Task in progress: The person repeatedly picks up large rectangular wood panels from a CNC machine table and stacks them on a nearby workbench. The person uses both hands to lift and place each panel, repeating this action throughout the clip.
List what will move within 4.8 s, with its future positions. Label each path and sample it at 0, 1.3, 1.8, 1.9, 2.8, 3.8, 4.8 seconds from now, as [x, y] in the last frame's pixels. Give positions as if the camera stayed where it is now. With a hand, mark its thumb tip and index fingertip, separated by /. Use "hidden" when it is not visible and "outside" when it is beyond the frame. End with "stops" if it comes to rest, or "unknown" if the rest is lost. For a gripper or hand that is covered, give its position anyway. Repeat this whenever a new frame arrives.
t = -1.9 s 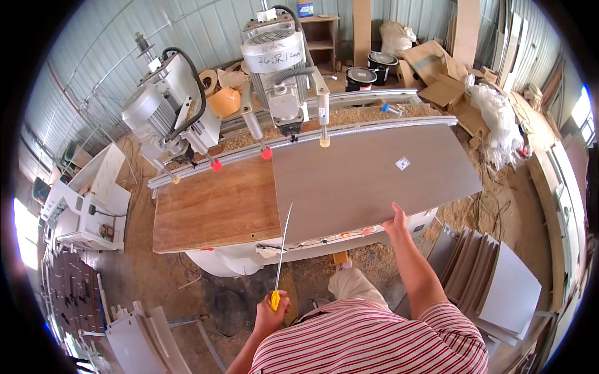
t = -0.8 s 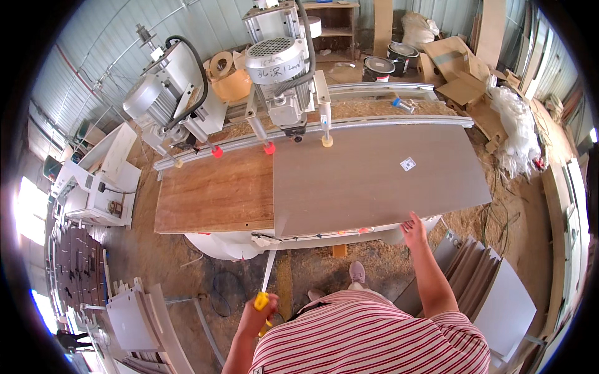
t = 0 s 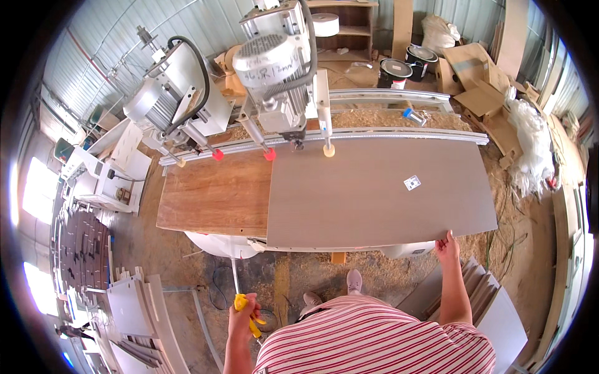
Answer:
yellow air blow gun with long nozzle: [241, 301] [204, 313] [204, 313] [206, 312] [217, 318] [203, 278] [222, 341]
gray-brown wood panel with label: [382, 192] [231, 197] [223, 200] [226, 200] [233, 202] [234, 202] [217, 294]
left hand: [256, 301]/[258, 297] [216, 315]/[216, 310] [215, 316]/[215, 309] [217, 317]/[218, 310] [225, 319]/[227, 317] [209, 272]/[209, 272] [219, 333]/[221, 332]
right hand: [450, 229]/[445, 233] [258, 233]/[258, 233] [252, 234]/[252, 237] [252, 234]/[253, 239] [327, 263]/[323, 267] [328, 239]/[329, 238] [322, 229]/[326, 222]

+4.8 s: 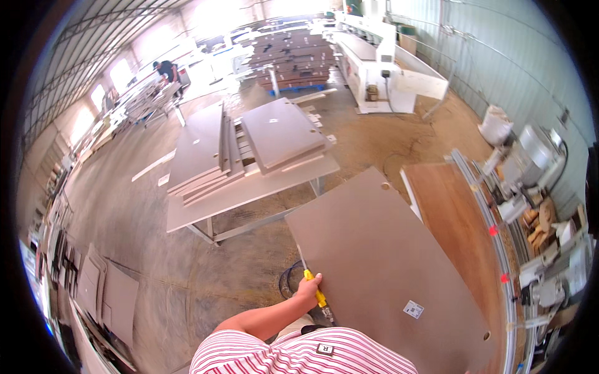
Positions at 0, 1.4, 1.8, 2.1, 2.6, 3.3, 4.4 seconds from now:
yellow air blow gun with long nozzle: [310, 277] [215, 204] [184, 181] [173, 191] [167, 129] [344, 234] outside
gray-brown wood panel with label: [393, 285] [225, 150] [203, 140] [198, 144] stops
left hand: [321, 274]/[321, 274] [223, 200]/[215, 199] [186, 184]/[183, 180] [180, 191]/[180, 190] [175, 127]/[177, 123] [340, 244]/[339, 241] outside
right hand: [459, 354]/[459, 352] [267, 173]/[267, 175] [212, 168]/[210, 172] [240, 203]/[240, 207] [289, 269]/[289, 271] [346, 336]/[344, 335] [219, 362]/[219, 355]

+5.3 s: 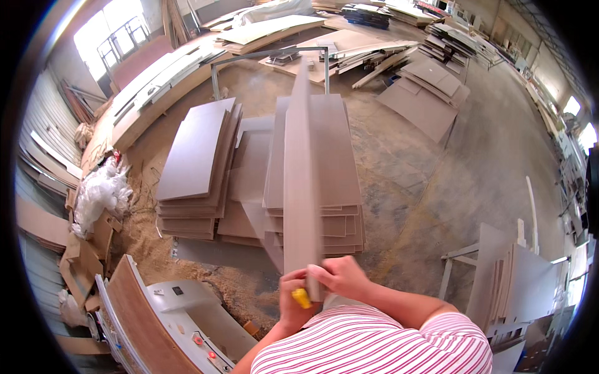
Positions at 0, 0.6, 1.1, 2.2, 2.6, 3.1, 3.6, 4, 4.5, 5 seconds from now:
yellow air blow gun with long nozzle: [300, 296] [196, 338] outside outside outside outside outside outside outside outside
gray-brown wood panel with label: [301, 182] [243, 182] [202, 304] [159, 364] [152, 362] [162, 354] [159, 352] stops
left hand: [321, 292]/[299, 281] [220, 325]/[188, 324] outside outside outside outside outside outside outside outside
right hand: [312, 272]/[326, 278] [288, 219]/[275, 232] [258, 235]/[254, 252] [177, 315]/[185, 317] [167, 316]/[174, 317] [172, 324]/[178, 325] [169, 327]/[177, 330] [169, 327]/[178, 330] [171, 329]/[180, 331] [155, 303]/[162, 304]

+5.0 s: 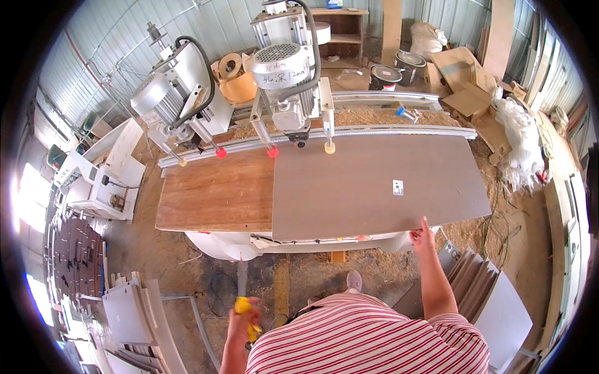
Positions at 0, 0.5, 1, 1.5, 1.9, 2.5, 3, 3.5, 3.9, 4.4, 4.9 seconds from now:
yellow air blow gun with long nozzle: [243, 305] [271, 302] [266, 291] [227, 310] [211, 318] [215, 312] [223, 310] [214, 304] [230, 320] [215, 264] [233, 277]
gray-brown wood panel with label: [379, 185] [378, 186] [355, 192] [269, 192] [240, 194] [241, 195] [243, 196] [243, 196] [244, 193] [244, 199] [270, 234]
left hand: [256, 311]/[256, 304] [279, 306]/[280, 295] [280, 297]/[278, 286] [239, 315]/[238, 305] [222, 324]/[221, 313] [226, 318]/[228, 311] [234, 314]/[232, 312] [227, 313]/[224, 308] [237, 322]/[237, 316] [227, 258]/[224, 260] [236, 271]/[237, 272]
right hand: [423, 218]/[417, 224] [447, 214]/[442, 217] [416, 224]/[412, 228] [303, 231]/[299, 235] [264, 229]/[260, 233] [261, 230]/[259, 236] [282, 241]/[280, 251] [346, 237]/[335, 245] [325, 226]/[326, 231] [332, 232]/[333, 232] [368, 241]/[366, 238]

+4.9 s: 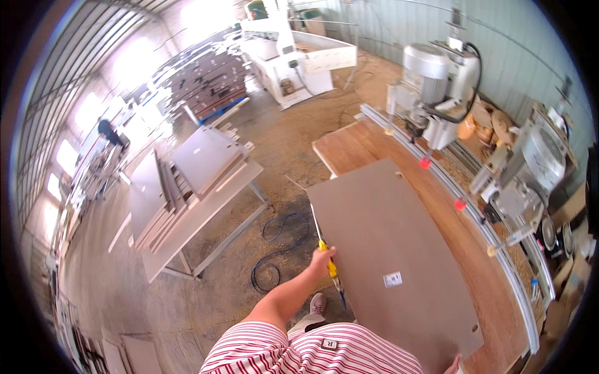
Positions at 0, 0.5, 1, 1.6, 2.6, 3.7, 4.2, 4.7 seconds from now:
yellow air blow gun with long nozzle: [324, 249] [250, 275] [166, 272] [156, 235] [141, 252] [191, 257] [207, 269] [206, 280]
gray-brown wood panel with label: [393, 262] [322, 252] [218, 228] [172, 200] [148, 203] stops
left hand: [331, 248]/[330, 249] [260, 270]/[261, 270] [169, 264]/[171, 264] [163, 230]/[162, 233] [145, 251]/[142, 251] [198, 256]/[199, 256] [212, 272]/[217, 271] [211, 284]/[214, 282]
right hand: [434, 340]/[432, 336] [436, 300]/[438, 296] [291, 199]/[295, 200] [196, 193]/[199, 194] [186, 229]/[186, 233] [305, 262]/[303, 265] [299, 267]/[296, 271] [268, 261]/[268, 265]

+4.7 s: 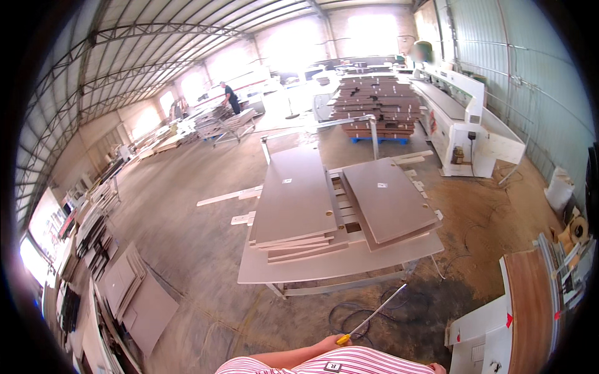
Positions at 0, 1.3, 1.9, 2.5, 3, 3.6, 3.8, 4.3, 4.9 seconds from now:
yellow air blow gun with long nozzle: [343, 338] [355, 351] [354, 350] [358, 338] [405, 344] [445, 351] [460, 346] [497, 365] outside
left hand: [349, 346]/[350, 343] [360, 356]/[359, 354] [359, 358]/[359, 354] [362, 344]/[360, 342] [406, 350]/[405, 344] [449, 358]/[445, 353] [463, 353]/[457, 349] [492, 372]/[490, 367] outside
right hand: [435, 357]/[432, 361] [443, 349]/[442, 353] [433, 353]/[432, 357] [424, 360]/[423, 363] [442, 367]/[440, 370] outside outside outside outside

